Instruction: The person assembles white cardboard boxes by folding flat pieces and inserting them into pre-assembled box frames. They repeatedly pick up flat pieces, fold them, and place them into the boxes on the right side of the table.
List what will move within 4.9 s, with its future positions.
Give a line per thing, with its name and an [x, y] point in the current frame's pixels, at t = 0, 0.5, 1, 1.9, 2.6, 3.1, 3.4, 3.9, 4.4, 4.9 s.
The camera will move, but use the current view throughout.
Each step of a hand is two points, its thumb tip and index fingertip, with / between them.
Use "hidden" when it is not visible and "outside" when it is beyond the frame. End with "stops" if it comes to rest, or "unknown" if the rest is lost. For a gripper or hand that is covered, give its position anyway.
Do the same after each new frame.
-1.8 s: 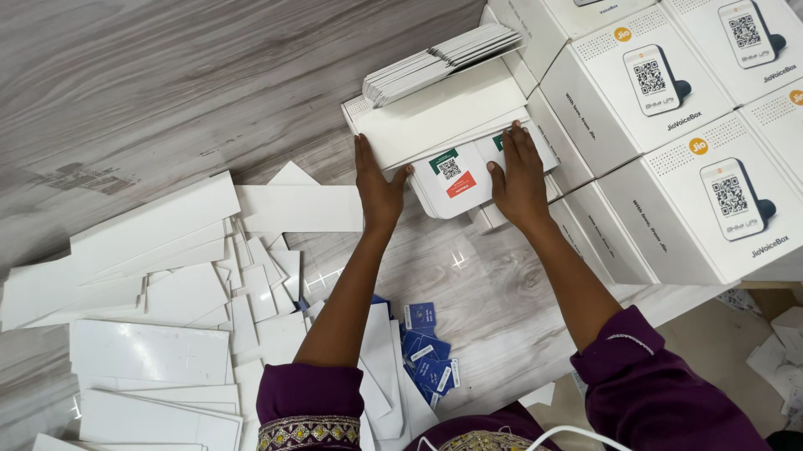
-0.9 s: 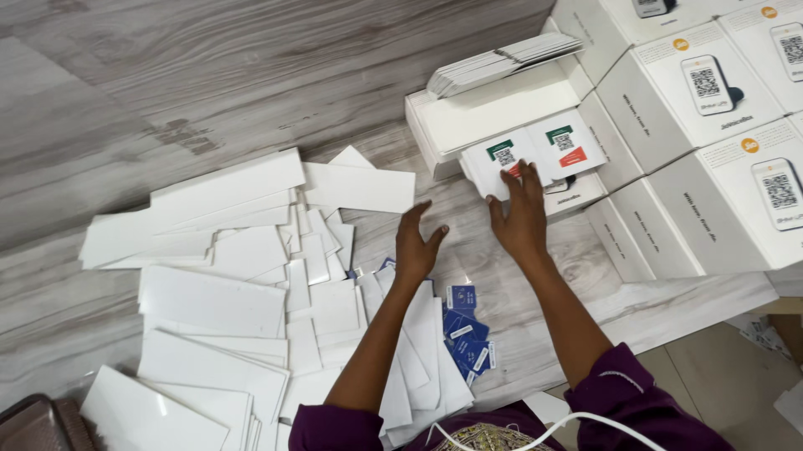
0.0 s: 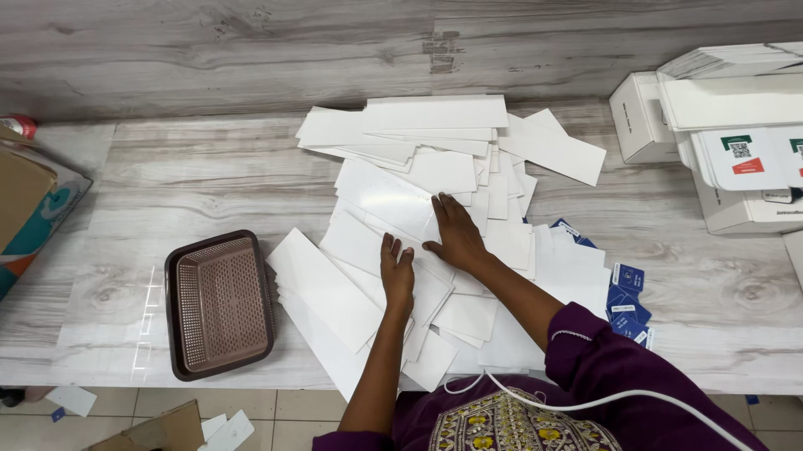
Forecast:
stack of white flat cardboard pieces: [395, 207] [413, 193] [353, 259] [363, 259] [349, 297] [355, 282] [364, 275] [381, 263] [483, 231] [553, 223]
left hand: [409, 250]/[386, 234] [440, 247]/[417, 222] [368, 299]/[339, 286] [379, 295]/[346, 280] [348, 318]/[326, 310] [363, 303]/[337, 304] [357, 294]/[351, 293] [380, 280]/[340, 270] [464, 241]/[467, 239] [508, 248]/[513, 217]
right hand: [425, 246]/[437, 198] [444, 217]/[450, 194] [386, 274]/[393, 257] [389, 275]/[399, 251] [372, 305]/[382, 279] [374, 294]/[389, 259] [373, 285]/[391, 264] [396, 273]/[400, 263] [499, 242]/[517, 214] [556, 241]/[560, 222]

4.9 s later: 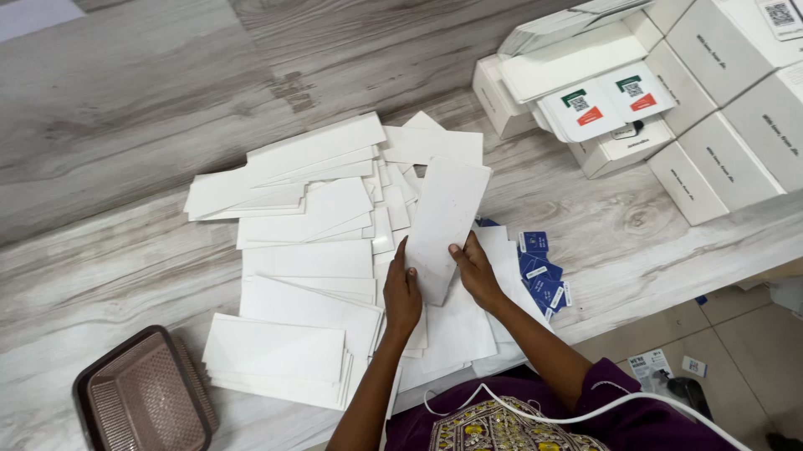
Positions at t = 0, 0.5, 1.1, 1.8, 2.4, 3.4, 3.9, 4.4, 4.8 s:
stack of white flat cardboard pieces: [445, 228] [551, 172] [545, 76] stops
stack of white flat cardboard pieces: [309, 307] [309, 307] [309, 307] [309, 307] [309, 307] [295, 307] [286, 308] [280, 334] [290, 317]
left hand: [408, 268]/[403, 237] [501, 211]/[479, 190] [513, 110]/[489, 80] [515, 131]/[498, 97] [356, 283]/[349, 272] [326, 344]/[294, 332] [323, 332]/[293, 331] [320, 355]/[290, 368] [316, 343]/[303, 336]
right hand: [451, 245]/[452, 225] [579, 168]/[573, 171] [585, 106]/[606, 77] [570, 118]/[585, 90] [381, 269]/[374, 259] [332, 335]/[339, 291] [326, 332]/[324, 293] [321, 354]/[315, 315] [321, 338]/[323, 296]

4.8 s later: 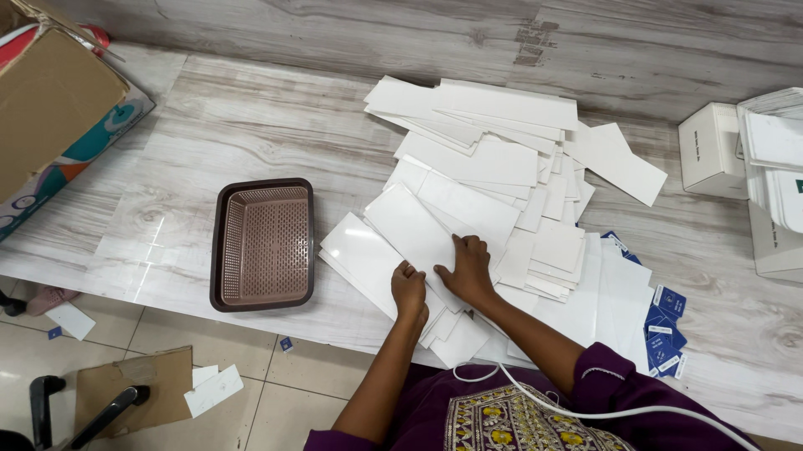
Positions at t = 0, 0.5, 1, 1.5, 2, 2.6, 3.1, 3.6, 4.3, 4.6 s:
stack of white flat cardboard pieces: [414, 238] [390, 270] [389, 274] [419, 221] [484, 204] [716, 241] [796, 160] [779, 158] [801, 147] [801, 147]
left hand: [422, 273]/[408, 261] [403, 300]/[381, 289] [395, 298]/[377, 296] [422, 263]/[414, 243] [471, 255]/[460, 222] [676, 225]/[655, 198] [789, 162]/[743, 111] [771, 173]/[743, 118] [669, 229]/[667, 202] [480, 261]/[467, 242]
right hand: [436, 270]/[457, 236] [415, 286]/[426, 260] [413, 290]/[425, 261] [437, 257]/[447, 233] [495, 249]/[499, 235] [792, 248]/[791, 242] outside outside [731, 212]/[744, 196] [544, 252]/[541, 242]

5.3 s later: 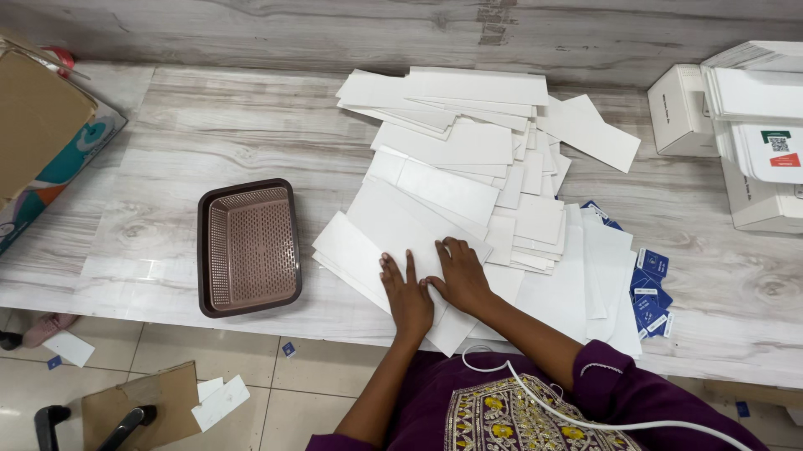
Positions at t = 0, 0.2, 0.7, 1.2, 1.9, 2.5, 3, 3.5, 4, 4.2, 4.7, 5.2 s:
stack of white flat cardboard pieces: [404, 228] [422, 224] [399, 237] [404, 267] [405, 264] [400, 249] [398, 248] [401, 245] [401, 245] [401, 245] [410, 243] [487, 221]
left hand: [421, 281]/[403, 252] [427, 272]/[401, 243] [433, 256]/[424, 255] [412, 275]/[398, 267] [409, 260]/[394, 261] [411, 261]/[395, 258] [419, 262]/[404, 257] [415, 260]/[401, 255] [393, 249]/[399, 260] [393, 249]/[403, 263] [414, 260]/[401, 252] [469, 241]/[462, 218]
right hand: [429, 282]/[440, 243] [431, 278]/[451, 226] [429, 286]/[427, 238] [441, 262]/[463, 213] [448, 247]/[464, 208] [439, 243]/[458, 220] [454, 229]/[469, 187] [457, 221]/[473, 203] [461, 210]/[470, 217] [467, 210]/[472, 217] [443, 260]/[441, 229] [477, 239]/[493, 208]

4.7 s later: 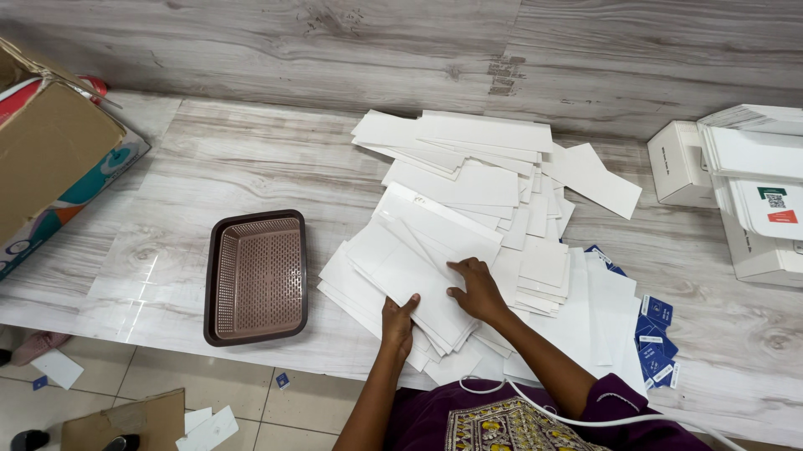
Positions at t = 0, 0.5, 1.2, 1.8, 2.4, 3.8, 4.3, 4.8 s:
stack of white flat cardboard pieces: [417, 278] [490, 261] [601, 288] [749, 178] [744, 177] [760, 161] stops
left hand: [420, 295]/[406, 286] [476, 278]/[470, 256] [587, 300]/[580, 274] [743, 180]/[697, 134] [723, 194]/[693, 142] [425, 316]/[392, 292] [444, 314]/[434, 276] [443, 311]/[417, 288]
right hand: [448, 296]/[447, 265] [484, 277]/[499, 248] [648, 274]/[647, 268] outside [781, 210]/outside [464, 299]/[465, 275] [440, 308]/[452, 271] [446, 307]/[463, 253]

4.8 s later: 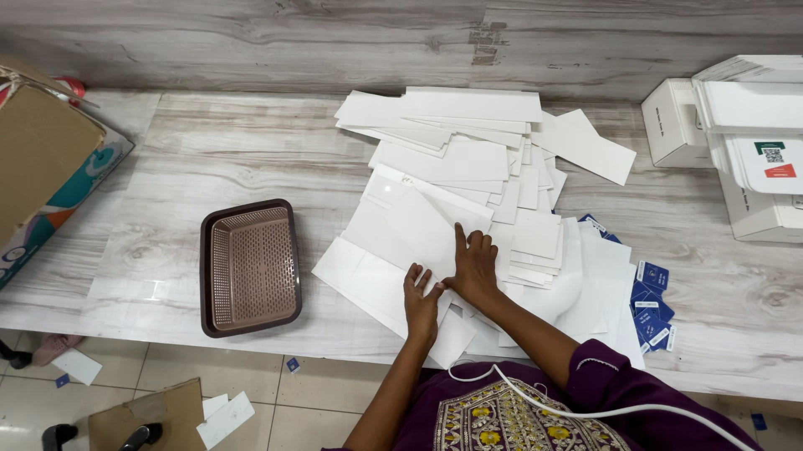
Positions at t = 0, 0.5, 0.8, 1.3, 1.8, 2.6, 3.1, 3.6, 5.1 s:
stack of white flat cardboard pieces: [414, 232] [406, 240] [420, 235] [423, 236] [427, 237] [484, 208] [740, 191] outside outside
left hand: [443, 285]/[416, 264] [435, 288]/[407, 280] [433, 284]/[415, 275] [438, 278]/[419, 271] [443, 272]/[426, 262] [475, 254]/[466, 244] [642, 238]/[629, 220] [738, 149]/[690, 101] [445, 265]/[405, 255]
right hand: [444, 282]/[459, 226] [431, 276]/[439, 239] [437, 269]/[447, 235] [439, 259]/[452, 231] [445, 246]/[452, 224] [495, 235]/[500, 225] [699, 214]/[710, 207] [758, 152]/[782, 143] [476, 260]/[470, 254]

